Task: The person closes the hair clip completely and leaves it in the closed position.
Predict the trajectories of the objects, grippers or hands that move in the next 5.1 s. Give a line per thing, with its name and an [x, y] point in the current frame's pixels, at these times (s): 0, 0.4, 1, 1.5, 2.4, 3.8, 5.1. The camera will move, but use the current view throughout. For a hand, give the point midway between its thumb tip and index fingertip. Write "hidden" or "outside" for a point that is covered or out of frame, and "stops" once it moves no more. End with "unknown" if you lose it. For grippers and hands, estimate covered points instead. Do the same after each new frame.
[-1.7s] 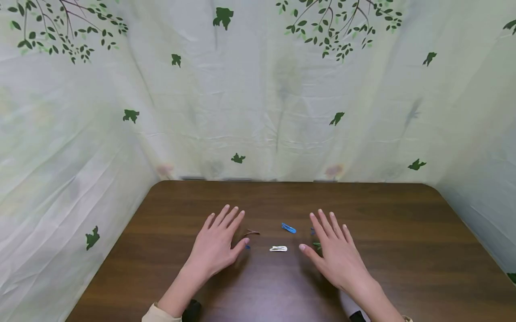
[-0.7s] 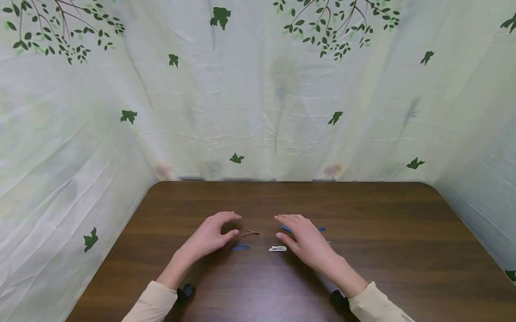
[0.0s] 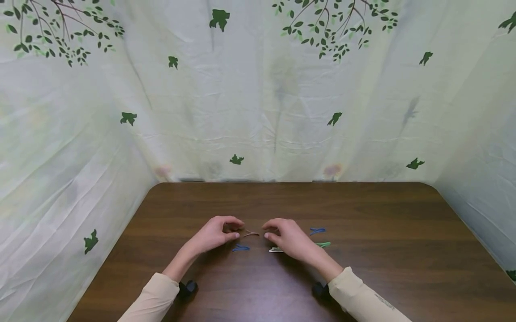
pink snap hair clip: [251, 233] [251, 233] [251, 233] [250, 234] [258, 230] [273, 234] [285, 246]
left hand: [235, 230] [235, 231] [236, 230] [236, 231] [234, 227] [247, 235] [258, 248]
right hand: [256, 232] [252, 232] [248, 233] [246, 233] [255, 229] [269, 235] [282, 248]

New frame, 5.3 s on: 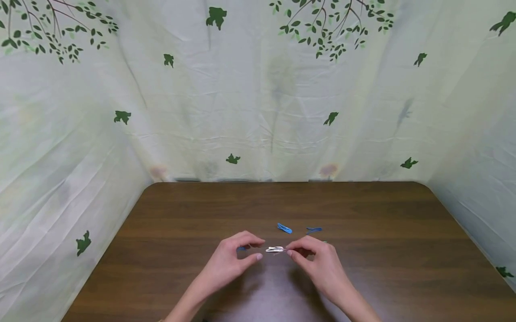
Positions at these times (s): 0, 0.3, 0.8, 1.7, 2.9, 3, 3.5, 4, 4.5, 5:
pink snap hair clip: [282, 250] [281, 254] [279, 255] [277, 252] [276, 253] [276, 253] [276, 256] [275, 259] [270, 262] [263, 264]
left hand: [257, 250] [260, 255] [265, 258] [264, 252] [263, 255] [263, 255] [262, 255] [261, 258] [256, 263] [248, 266]
right hand: [279, 251] [279, 256] [275, 256] [275, 253] [274, 251] [274, 251] [270, 258] [270, 261] [265, 266] [259, 268]

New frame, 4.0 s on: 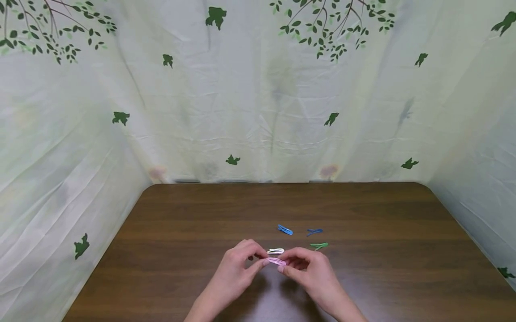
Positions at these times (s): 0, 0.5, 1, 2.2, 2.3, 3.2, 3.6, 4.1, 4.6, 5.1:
pink snap hair clip: [276, 261] [271, 265] [264, 267] [256, 269] stops
left hand: [262, 261] [257, 265] [249, 268] [240, 269] [240, 269] [225, 250] [219, 248] stops
right hand: [271, 264] [266, 269] [260, 271] [253, 271] [253, 271] [248, 256] [240, 250] [235, 250] stops

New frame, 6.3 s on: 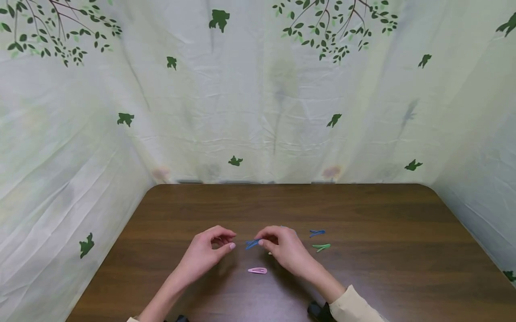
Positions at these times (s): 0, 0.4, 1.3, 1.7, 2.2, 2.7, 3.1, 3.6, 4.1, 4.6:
blue snap hair clip: [253, 243] [260, 240] [275, 252] [278, 257] [279, 255] [279, 252] [278, 251] [276, 253] [275, 257] [277, 261]
left hand: [228, 242] [232, 242] [251, 258] [261, 262] [268, 258] [268, 253] [267, 253] [265, 255] [263, 258] [265, 262]
right hand: [249, 241] [257, 239] [273, 251] [274, 256] [277, 255] [276, 253] [276, 252] [273, 253] [272, 257] [275, 260]

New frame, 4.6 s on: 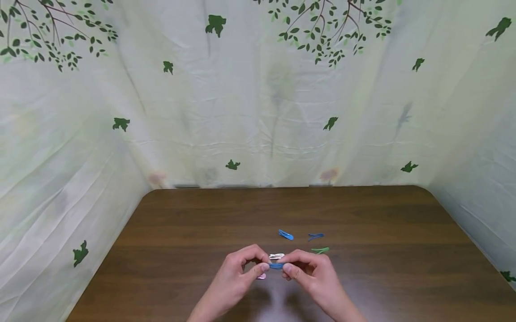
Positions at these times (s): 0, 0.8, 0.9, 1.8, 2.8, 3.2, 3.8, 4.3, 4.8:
blue snap hair clip: [277, 266] [277, 261] [279, 262] [277, 265] [280, 270] [281, 271] [283, 275] stops
left hand: [264, 267] [265, 264] [265, 264] [262, 268] [264, 272] [266, 274] [268, 277] [265, 273] [256, 254]
right hand: [274, 265] [274, 262] [274, 263] [274, 269] [277, 273] [278, 275] [281, 277] [278, 271] [277, 258]

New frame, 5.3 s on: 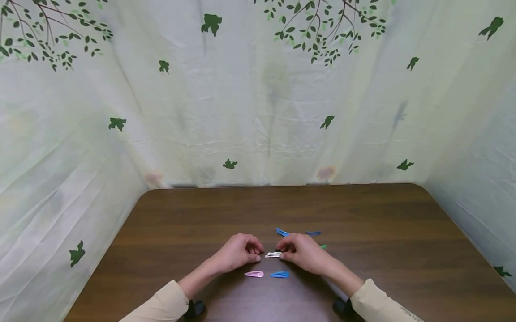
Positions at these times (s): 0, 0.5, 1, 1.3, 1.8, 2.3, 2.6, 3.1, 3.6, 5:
white snap hair clip: [273, 255] [273, 255] [273, 256] [273, 257] [277, 252] [278, 244] [279, 245] [281, 252] [278, 257] [273, 259]

